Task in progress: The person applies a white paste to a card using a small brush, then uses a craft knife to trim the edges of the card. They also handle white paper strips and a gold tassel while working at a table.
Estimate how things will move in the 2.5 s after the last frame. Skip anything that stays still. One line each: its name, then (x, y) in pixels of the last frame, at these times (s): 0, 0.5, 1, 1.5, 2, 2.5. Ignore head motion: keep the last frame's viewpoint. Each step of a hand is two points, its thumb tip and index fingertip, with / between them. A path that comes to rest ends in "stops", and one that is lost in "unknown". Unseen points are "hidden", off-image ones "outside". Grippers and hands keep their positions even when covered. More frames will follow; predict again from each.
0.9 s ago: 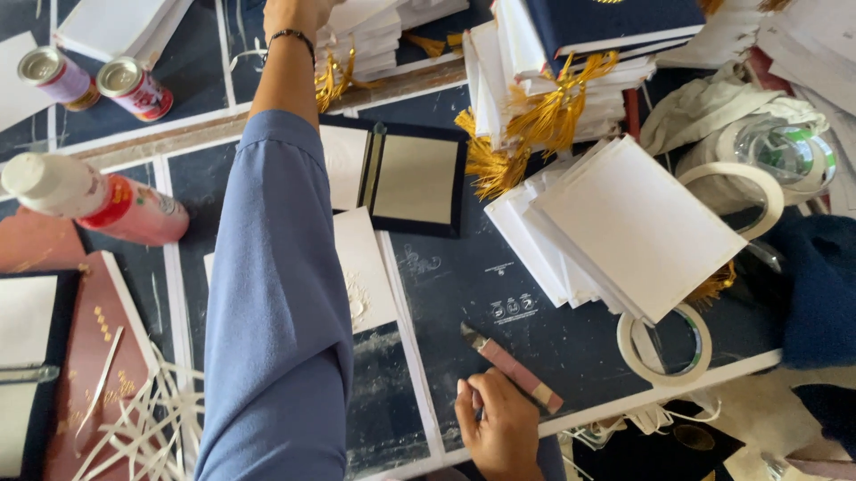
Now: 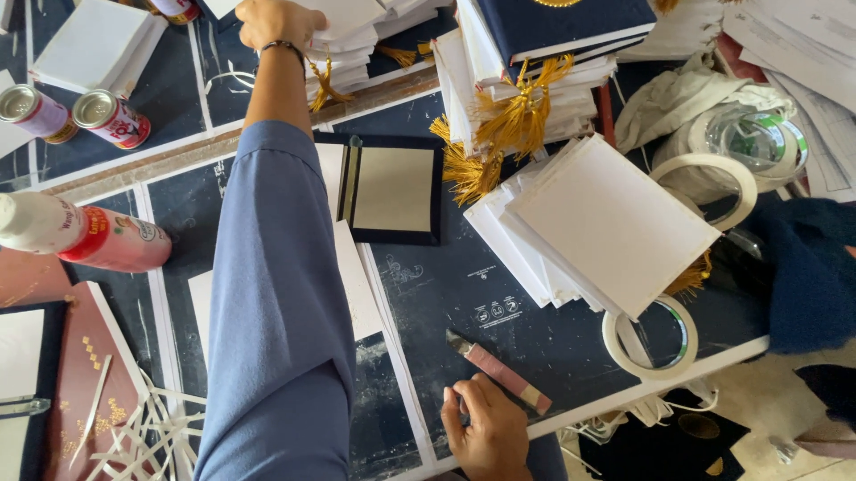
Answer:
stack of white cards with gold tassels: (340, 16) (298, 14) (153, 190) outside outside (349, 440)
left hand: (324, 21)/(268, 9) (289, 30)/(255, 39) (71, 182)/(47, 172) outside outside (296, 461)/(292, 415)
right hand: (448, 393)/(453, 399) (450, 387)/(457, 401) (458, 400)/(465, 416) outside/(378, 475) outside/(362, 464) (406, 458)/(412, 411)

